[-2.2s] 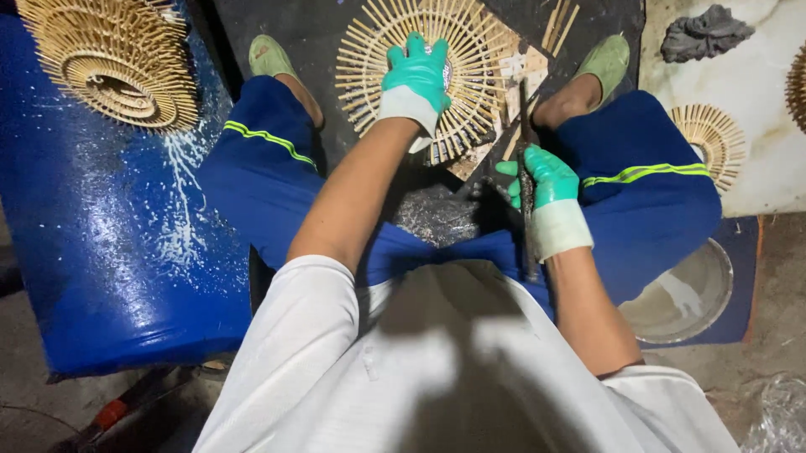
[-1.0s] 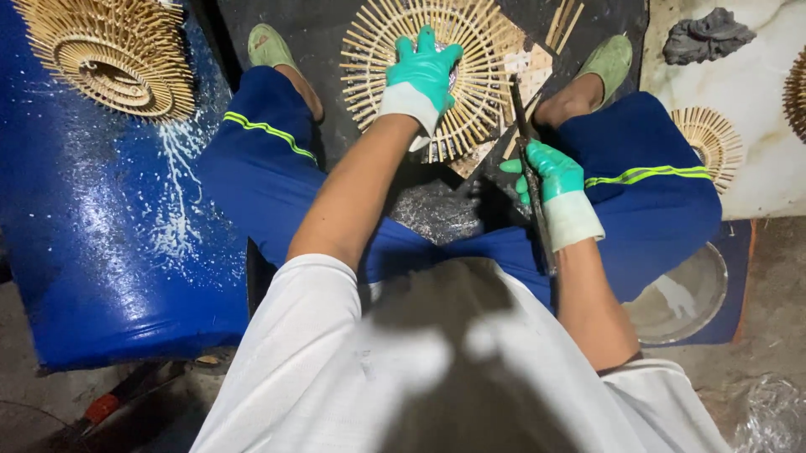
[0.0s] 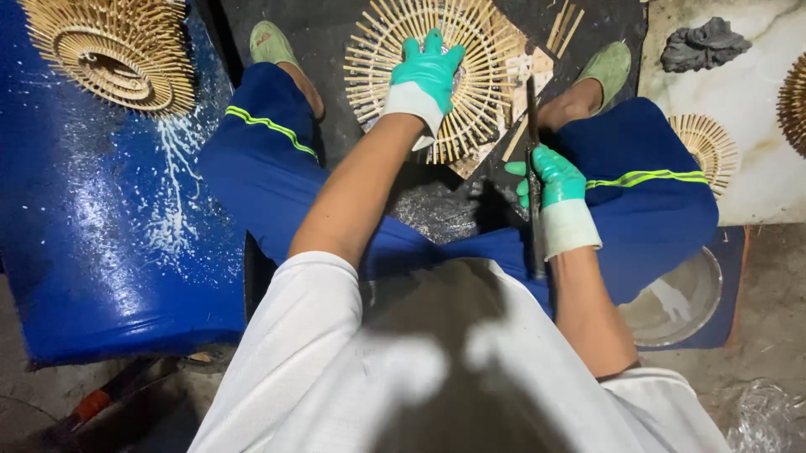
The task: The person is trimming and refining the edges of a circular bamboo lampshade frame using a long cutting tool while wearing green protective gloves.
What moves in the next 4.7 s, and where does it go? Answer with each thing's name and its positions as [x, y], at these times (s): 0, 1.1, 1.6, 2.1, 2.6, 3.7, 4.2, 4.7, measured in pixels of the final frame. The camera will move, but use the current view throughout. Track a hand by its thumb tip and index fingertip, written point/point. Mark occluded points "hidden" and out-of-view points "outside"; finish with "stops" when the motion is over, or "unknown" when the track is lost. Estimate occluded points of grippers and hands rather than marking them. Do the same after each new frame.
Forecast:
left hand: [443, 91]/[461, 51] [452, 85]/[465, 61] [445, 104]/[462, 48] [445, 105]/[462, 49] [448, 106]/[459, 48] [434, 104]/[458, 44] [432, 103]/[458, 51] [428, 98]/[454, 46]

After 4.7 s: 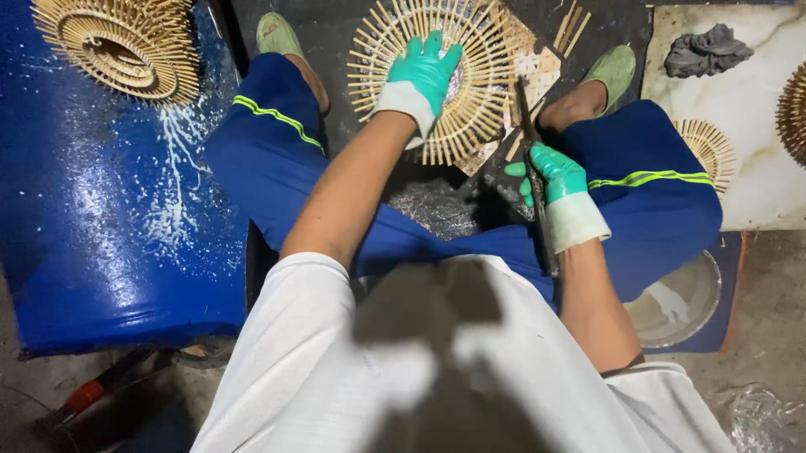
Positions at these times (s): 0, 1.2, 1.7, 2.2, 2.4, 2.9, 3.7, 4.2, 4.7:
left hand: [431, 95]/[459, 44] [426, 106]/[457, 51] [432, 103]/[444, 40] [433, 105]/[452, 51] [435, 105]/[445, 44] [442, 105]/[450, 47] [431, 104]/[445, 43] [447, 101]/[431, 39] [448, 105]/[436, 40]

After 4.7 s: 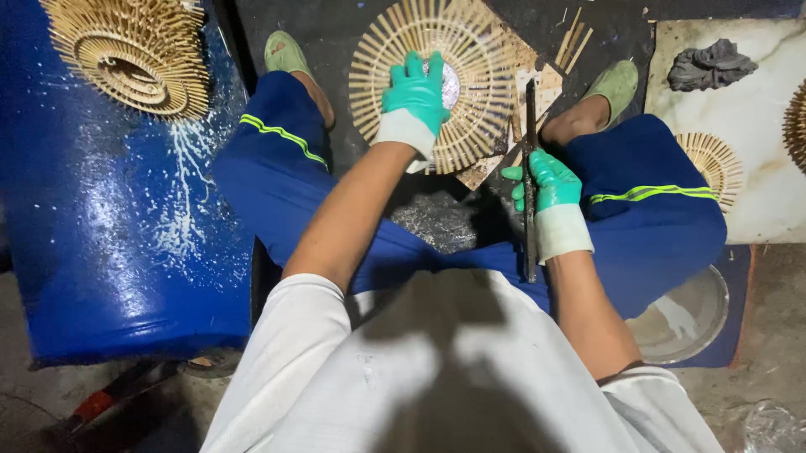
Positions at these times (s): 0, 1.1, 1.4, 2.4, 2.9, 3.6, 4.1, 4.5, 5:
round spoked bamboo frame with metal center: [432, 86] [443, 88] [446, 91] [437, 96] [435, 93] [424, 93] [417, 94] [416, 96] [421, 91]
long dark metal cutting tool: [530, 181] [535, 187] [540, 188] [502, 193] stops
left hand: [449, 116]/[436, 53] [452, 122]/[463, 78] [442, 121]/[453, 64] [433, 132]/[435, 84] [458, 139]/[467, 99] [439, 147]/[461, 100] [448, 145]/[452, 104] [443, 145]/[450, 110] [436, 128]/[420, 65]
right hand: [532, 156]/[521, 153] [543, 157]/[531, 151] [544, 161]/[531, 157] [519, 167]/[525, 160] [512, 114]/[507, 123] [502, 113]/[495, 125] [496, 114]/[487, 117] [488, 118]/[480, 118] [496, 114]/[494, 118]

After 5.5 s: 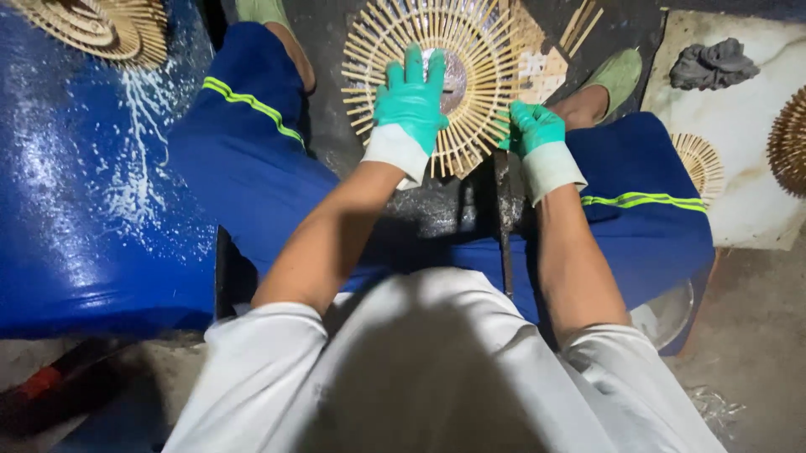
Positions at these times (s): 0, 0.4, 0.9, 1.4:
round spoked bamboo frame with metal center: [432, 81] [437, 80] [443, 71] [445, 71]
long dark metal cutting tool: [504, 205] [504, 205] [551, 203] [540, 201]
right hand: [518, 102]/[514, 108] [526, 106]/[527, 106] [558, 164]/[544, 159] [554, 161]/[533, 152]

